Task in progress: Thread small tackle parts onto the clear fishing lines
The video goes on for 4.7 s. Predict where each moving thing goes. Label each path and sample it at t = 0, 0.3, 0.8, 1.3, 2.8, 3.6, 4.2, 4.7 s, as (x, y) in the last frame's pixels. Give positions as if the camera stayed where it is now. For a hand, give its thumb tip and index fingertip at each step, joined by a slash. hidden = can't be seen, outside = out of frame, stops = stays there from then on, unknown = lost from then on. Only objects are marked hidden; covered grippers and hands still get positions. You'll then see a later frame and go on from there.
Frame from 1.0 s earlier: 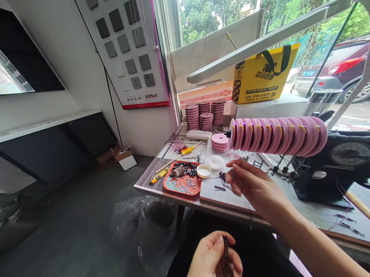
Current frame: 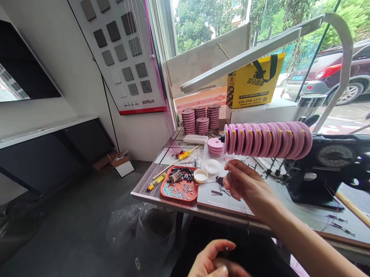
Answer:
clear fishing line with black tackle: (227, 219) (227, 177) (227, 179) (221, 203) (221, 220) (221, 222) (224, 195) (225, 176)
left hand: (223, 261)/(230, 242) (229, 174)/(232, 176) (231, 175)/(234, 185) (227, 213)/(226, 228) (221, 225)/(225, 239) (219, 230)/(223, 242) (222, 201)/(217, 190) (231, 174)/(228, 175)

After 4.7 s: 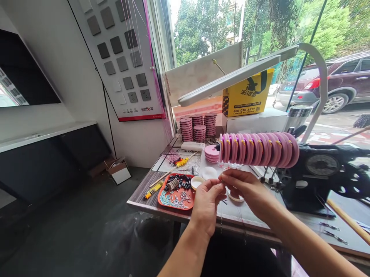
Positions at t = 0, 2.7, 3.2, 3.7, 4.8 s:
clear fishing line with black tackle: (222, 185) hidden hidden hidden (226, 235)
clear fishing line with black tackle: hidden (224, 193) (224, 193) (226, 188) (231, 226)

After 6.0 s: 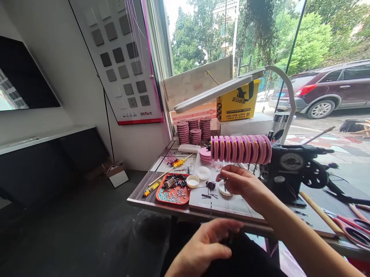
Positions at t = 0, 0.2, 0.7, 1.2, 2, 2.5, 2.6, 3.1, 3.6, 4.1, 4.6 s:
clear fishing line with black tackle: (224, 202) (223, 183) (217, 184) (219, 200) (217, 207) (217, 211) (217, 211) (218, 212) (219, 180) (219, 190) (218, 203)
left hand: (238, 257)/(240, 223) (227, 183)/(232, 185) (222, 182)/(224, 189) (224, 203)/(223, 216) (219, 210)/(221, 220) (219, 213)/(220, 223) (217, 213)/(219, 224) (218, 218)/(221, 225) (225, 175)/(227, 180) (223, 191)/(223, 194) (223, 204)/(222, 208)
right hand: (220, 172)/(223, 176) (219, 172)/(224, 176) (217, 177)/(218, 181) (218, 176)/(221, 179) (219, 175)/(221, 178) (218, 174)/(222, 178) (218, 174)/(222, 178) (218, 174)/(221, 178) (218, 175)/(222, 180) (217, 185)/(222, 192) (215, 197)/(219, 206)

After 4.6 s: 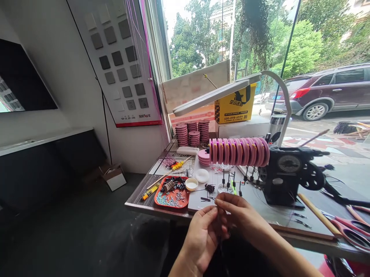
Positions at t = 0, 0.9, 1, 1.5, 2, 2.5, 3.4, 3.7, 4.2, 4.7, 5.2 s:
clear fishing line with black tackle: (223, 181) (227, 188) (228, 184) (227, 204) (226, 215) (225, 223) (225, 176) (225, 189) (225, 202) (221, 209) (222, 213)
left hand: (223, 207)/(222, 212) (227, 190)/(226, 184) (231, 185)/(234, 189) (230, 205)/(233, 218) (227, 221)/(231, 235) (228, 243)/(231, 232) (234, 172)/(233, 182) (228, 183)/(229, 196) (232, 201)/(229, 215) (231, 213)/(230, 225) (224, 219)/(227, 228)
right hand: (215, 200)/(218, 209) (222, 173)/(224, 180) (223, 173)/(225, 180) (223, 177)/(225, 184) (224, 176)/(227, 183) (225, 175)/(229, 182) (226, 172)/(229, 180) (220, 178)/(223, 185) (224, 178)/(225, 183) stops

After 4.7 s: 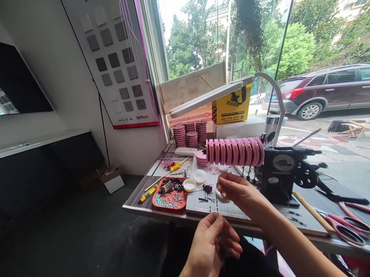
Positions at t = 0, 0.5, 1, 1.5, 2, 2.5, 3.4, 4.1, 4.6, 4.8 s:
clear fishing line with black tackle: (218, 209) (219, 214) (220, 217) (220, 218) (224, 187) (225, 195) (222, 209) hidden hidden hidden
clear fishing line with black tackle: hidden hidden hidden hidden hidden hidden (225, 183) (231, 185) (226, 214) (226, 220)
left hand: (227, 213)/(227, 225) (221, 219)/(224, 229) (222, 223)/(223, 235) (223, 227)/(223, 237) (227, 190)/(226, 185) (228, 196)/(227, 199) (227, 204)/(224, 209) (240, 190)/(243, 199) (231, 223)/(237, 239) (225, 231)/(233, 248)
right hand: (220, 179)/(221, 183) (221, 178)/(220, 181) (220, 178)/(221, 181) (221, 178)/(222, 182) (219, 179)/(222, 184) (220, 180)/(224, 188) (225, 191)/(223, 196) (228, 175)/(229, 181) (228, 178)/(228, 185) (227, 178)/(227, 184)

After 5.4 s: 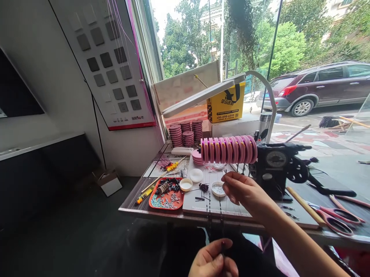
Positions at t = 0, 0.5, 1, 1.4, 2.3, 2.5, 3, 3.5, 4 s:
clear fishing line with black tackle: (222, 222) (227, 200) (223, 189) (217, 205) (217, 217) (217, 219) (217, 219) (225, 217) (221, 216)
left hand: (221, 258)/(227, 244) (230, 223)/(239, 219) (228, 186)/(227, 197) (225, 210)/(223, 222) (218, 227)/(222, 243) (218, 229)/(222, 246) (218, 234)/(222, 249) (228, 238)/(228, 227) (226, 216)/(229, 219)
right hand: (223, 176)/(224, 182) (222, 175)/(226, 182) (219, 180)/(223, 186) (220, 181)/(222, 185) (221, 179)/(222, 184) (221, 179)/(223, 184) (220, 179)/(223, 184) (220, 183)/(226, 191) (221, 209)/(227, 221)

